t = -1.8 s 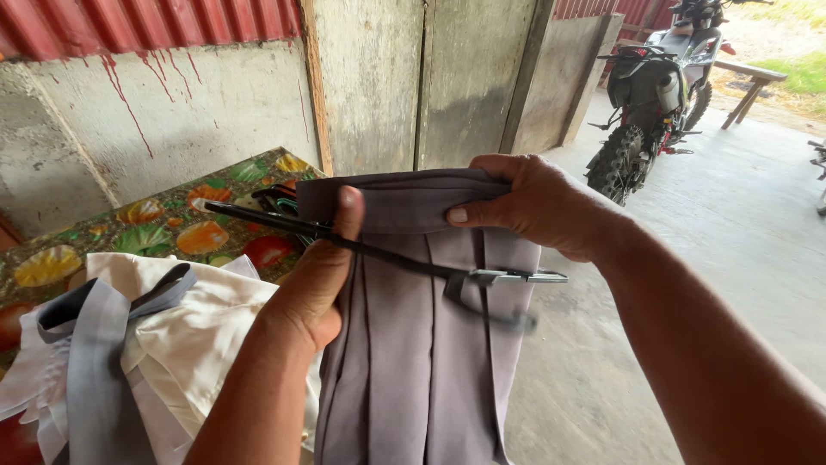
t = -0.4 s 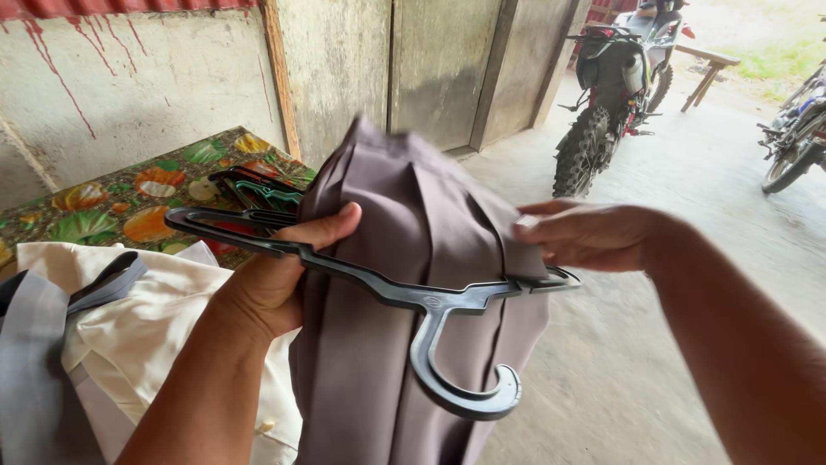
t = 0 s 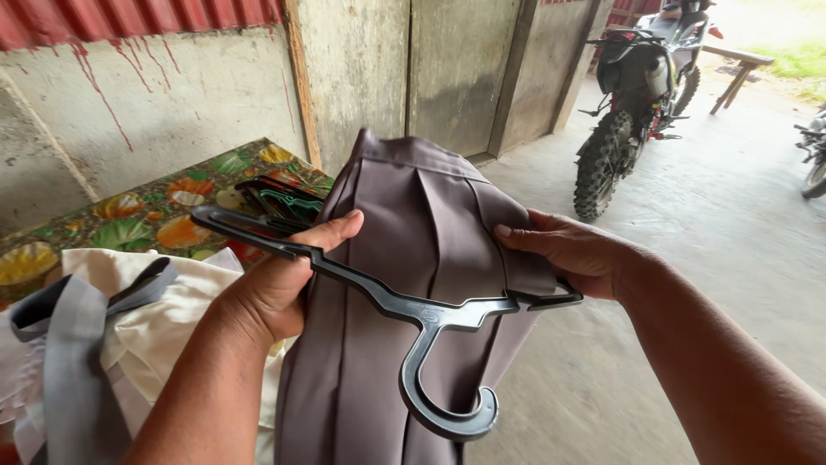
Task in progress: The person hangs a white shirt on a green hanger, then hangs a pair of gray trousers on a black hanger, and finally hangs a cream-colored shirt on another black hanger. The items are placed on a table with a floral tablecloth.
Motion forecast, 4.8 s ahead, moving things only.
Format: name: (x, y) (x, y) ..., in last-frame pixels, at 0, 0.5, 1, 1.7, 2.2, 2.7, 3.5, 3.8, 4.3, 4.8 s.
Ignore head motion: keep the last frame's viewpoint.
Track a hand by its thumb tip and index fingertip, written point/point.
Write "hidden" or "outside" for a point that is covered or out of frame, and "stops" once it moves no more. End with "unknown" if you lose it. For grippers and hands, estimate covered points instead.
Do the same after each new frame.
gray pleated garment: (413, 297) (421, 341) (417, 366) (402, 340) (440, 349) (424, 326) (416, 350) (416, 335) (433, 354) (458, 343)
black plastic hanger: (432, 314) (433, 303) (435, 287) (424, 191) (443, 182) (459, 182) (451, 197) (467, 219) (488, 212) (489, 194)
left hand: (354, 219)/(362, 228) (335, 246)/(346, 254) (334, 277)/(341, 282) (317, 237)/(317, 241) (360, 327)/(371, 297) (384, 281)/(397, 269) (365, 270)/(374, 277) (387, 255)/(394, 255) (390, 286)/(389, 287) (404, 294)/(413, 278)
right hand: (496, 225)/(485, 226) (486, 266)/(491, 259) (499, 283)/(481, 283) (471, 231)/(465, 247) (484, 219)/(479, 237) (505, 223)/(492, 233) (496, 241)/(478, 247) (503, 262)/(488, 277) (536, 254)/(518, 267) (530, 246)/(509, 258)

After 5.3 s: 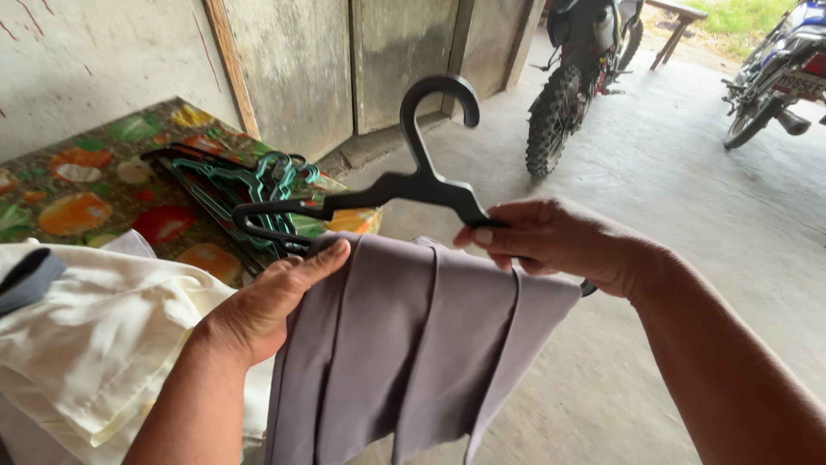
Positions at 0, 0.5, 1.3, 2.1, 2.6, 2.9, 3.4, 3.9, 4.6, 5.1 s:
gray pleated garment: (413, 342) (450, 339) (429, 333) (479, 310) (468, 332) (478, 345) (483, 372) (482, 286) (519, 239) (512, 355)
black plastic hanger: (426, 187) (471, 174) (487, 173) (504, 181) (522, 190) (565, 231) (550, 262) (547, 265) (545, 305) (601, 315)
left hand: (340, 248)/(363, 258) (386, 280)/(395, 266) (380, 250)/(373, 254) (492, 208)/(460, 219) (516, 214)/(474, 238) (559, 255)/(517, 274) (533, 289)/(502, 296) (506, 289)/(491, 297) (510, 323)/(497, 307) (554, 339)/(547, 328)
right hand: (481, 233)/(463, 245) (521, 211)/(503, 238) (541, 214)/(520, 227) (560, 206)/(541, 225) (579, 156)/(557, 177) (561, 257)/(546, 259) (528, 235)/(518, 250) (557, 182)/(515, 194) (619, 81)/(564, 76) (574, 209)/(557, 230)

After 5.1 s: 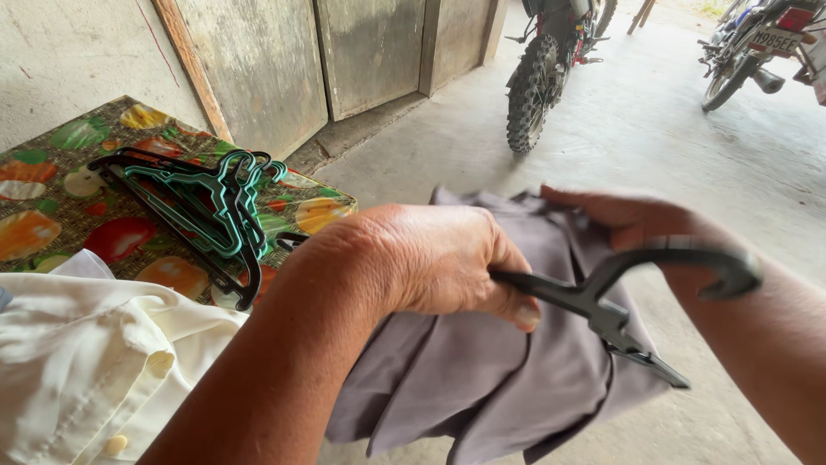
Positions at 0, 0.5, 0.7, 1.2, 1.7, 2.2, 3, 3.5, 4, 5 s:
gray pleated garment: (497, 342) (463, 363) (448, 353) (458, 343) (446, 350) (449, 314) (445, 339) (436, 316) (413, 308) (439, 251)
black plastic hanger: (581, 301) (512, 230) (507, 208) (494, 199) (483, 181) (487, 163) (524, 159) (500, 153) (492, 154) (536, 49)
left hand: (534, 331)/(528, 318) (499, 255)/(460, 281) (498, 230)/(454, 262) (494, 221)/(451, 258) (471, 203)/(437, 242) (483, 189)/(443, 233) (504, 175)/(498, 179) (484, 181)/(481, 191) (475, 177)/(440, 189) (358, 197)/(333, 186)
right hand: (553, 186)/(537, 208) (596, 242)/(557, 251) (547, 313)/(538, 273) (556, 305)/(547, 270) (572, 307)/(575, 274) (520, 263)/(538, 239) (429, 276)/(417, 231) (492, 243)/(495, 205) (501, 206)/(512, 167) (553, 96)/(563, 84)

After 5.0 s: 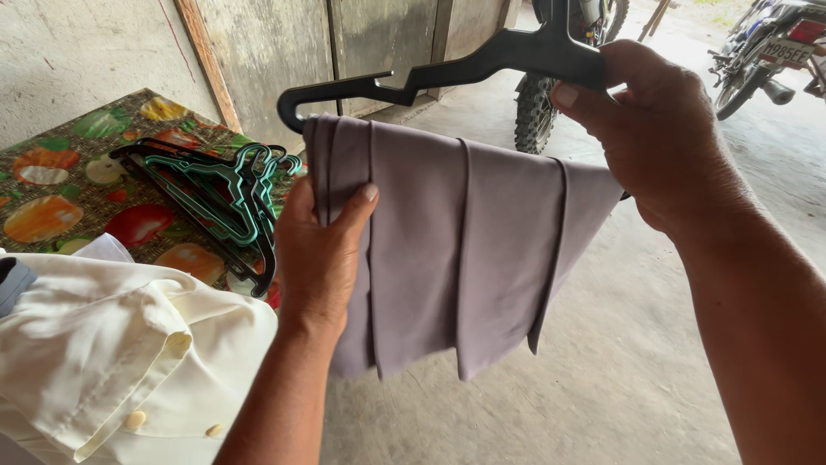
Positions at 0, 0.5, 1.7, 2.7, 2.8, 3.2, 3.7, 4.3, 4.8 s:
gray pleated garment: (445, 245) (459, 287) (461, 277) (451, 272) (449, 266) (441, 287) (452, 278) (437, 293) (438, 280)
black plastic hanger: (542, 53) (533, 96) (534, 96) (538, 87) (546, 83) (543, 86) (548, 95) (522, 117) (509, 107)
left hand: (369, 191)/(345, 182) (367, 194)/(331, 198) (373, 193)/(336, 191) (337, 181)/(318, 187) (335, 176)/(320, 180) (324, 144)/(322, 155) (383, 212)/(364, 219) (373, 194)/(363, 208) (355, 190)/(345, 204)
right hand: (557, 98)/(567, 87) (548, 129)/(553, 120) (551, 129)/(557, 127) (553, 126)/(560, 117) (559, 121)/(561, 110) (565, 133)/(567, 122) (563, 135)/(564, 128) (533, 156)/(527, 147) (526, 151)/(523, 146)

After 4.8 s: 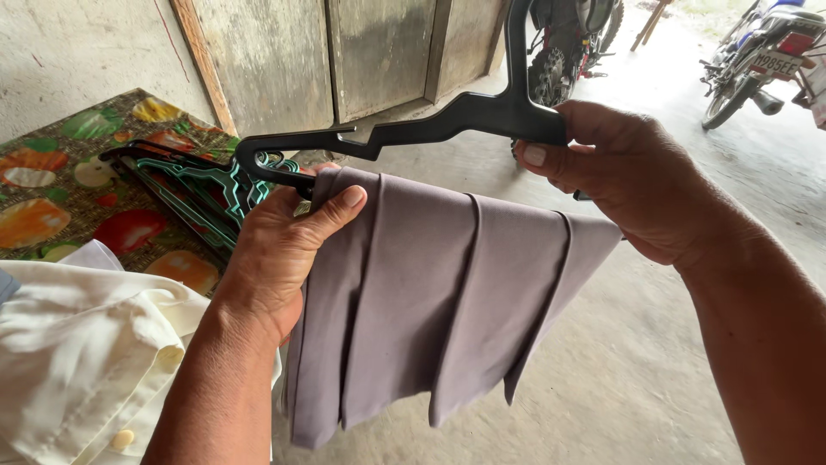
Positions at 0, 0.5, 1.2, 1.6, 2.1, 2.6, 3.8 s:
gray pleated garment: (439, 291) (449, 299) (469, 304) (453, 309) (390, 319) (379, 331) (330, 350)
black plastic hanger: (512, 115) (516, 114) (537, 107) (523, 100) (426, 150) (376, 150) (300, 140)
left hand: (354, 199)/(343, 212) (389, 262)/(379, 230) (406, 327)/(392, 293) (382, 306)/(354, 291) (264, 230)/(157, 140) (360, 184)/(362, 174) (296, 198)/(269, 150)
right hand: (529, 160)/(525, 154) (539, 161)/(534, 154) (558, 150)/(554, 133) (545, 140)/(542, 139) (453, 180)/(456, 181) (437, 218)/(442, 168) (426, 176)/(419, 155)

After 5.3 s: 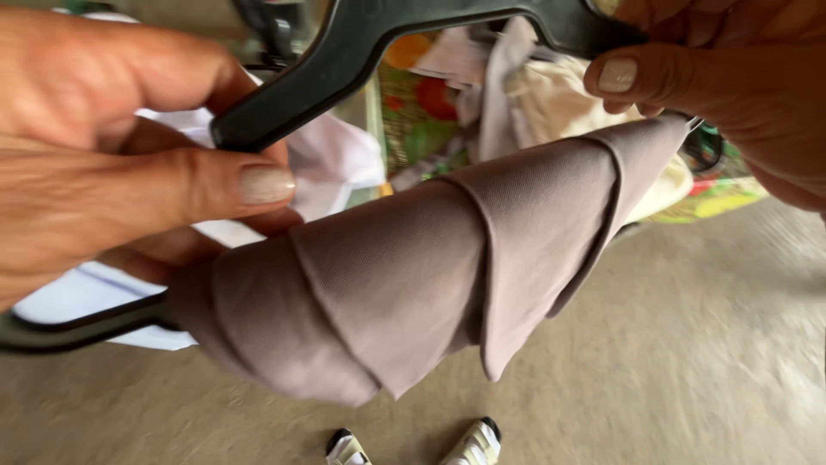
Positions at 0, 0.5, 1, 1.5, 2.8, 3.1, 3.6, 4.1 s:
gray pleated garment: (426, 258) (49, 213) outside outside outside outside hidden hidden
black plastic hanger: (439, 10) outside outside outside (112, 30) (112, 30) hidden hidden
left hand: (273, 179)/(302, 139) outside outside outside outside outside (518, 59)/(529, 2) (634, 116)/(638, 72)
right hand: (609, 75)/(613, 35) (235, 43)/(225, 19) outside outside (22, 8)/outside (213, 12)/(222, 11) (550, 63)/(584, 17) (685, 125)/(715, 110)

